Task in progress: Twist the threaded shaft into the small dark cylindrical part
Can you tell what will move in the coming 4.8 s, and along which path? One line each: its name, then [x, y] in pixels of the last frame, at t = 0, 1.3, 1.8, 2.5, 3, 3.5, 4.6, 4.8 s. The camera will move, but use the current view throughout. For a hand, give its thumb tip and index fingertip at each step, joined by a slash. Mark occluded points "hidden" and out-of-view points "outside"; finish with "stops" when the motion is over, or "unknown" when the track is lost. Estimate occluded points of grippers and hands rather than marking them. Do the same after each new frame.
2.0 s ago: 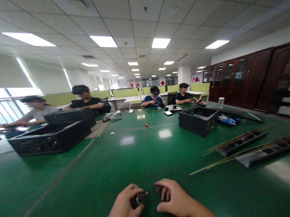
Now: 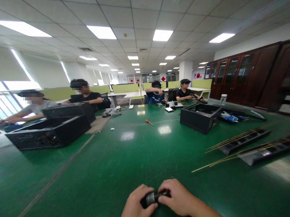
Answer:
right hand: [161, 200]/[158, 197] [161, 200]/[159, 197] [161, 200]/[159, 198] [161, 200]/[159, 197] [162, 199]/[160, 196] [163, 197]/[161, 195] [165, 195]/[162, 193] [165, 195]/[163, 194]

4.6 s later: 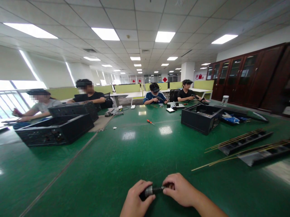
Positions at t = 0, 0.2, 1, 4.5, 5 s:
right hand: [165, 192]/[163, 190] [165, 192]/[163, 191] [167, 191]/[164, 190] [163, 216]/[156, 208] [164, 216]/[156, 208]

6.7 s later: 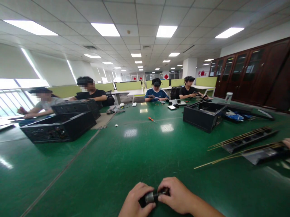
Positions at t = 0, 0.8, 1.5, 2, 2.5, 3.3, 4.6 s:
small dark cylindrical part: [164, 191] [165, 192] [166, 191] [167, 190] [167, 190] [168, 188] [170, 185]
left hand: [153, 204]/[156, 195] [152, 205]/[157, 195] [152, 204]/[156, 194] [152, 204]/[156, 194] [151, 204]/[155, 193] [149, 203]/[154, 192] [147, 201]/[152, 191]
right hand: [160, 199]/[158, 196] [161, 201]/[159, 197] [163, 200]/[160, 196] [164, 199]/[162, 196] [165, 199]/[163, 195] [166, 197]/[163, 194] [169, 193]/[167, 190]

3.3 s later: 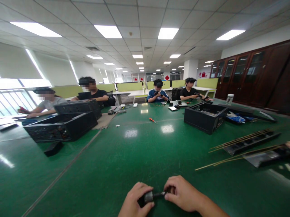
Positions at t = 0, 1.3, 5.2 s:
right hand: [167, 198]/[165, 195] [170, 195]/[169, 192] [167, 213]/[162, 198]

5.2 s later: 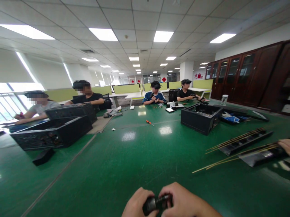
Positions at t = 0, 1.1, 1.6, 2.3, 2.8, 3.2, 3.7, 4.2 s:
right hand: outside/[159, 205] [161, 211]/[157, 210] [162, 211]/[158, 209] [163, 210]/[160, 209] [164, 209]/[161, 207] [165, 208]/[162, 207] [165, 208]/[163, 207] [166, 206]/[164, 205]

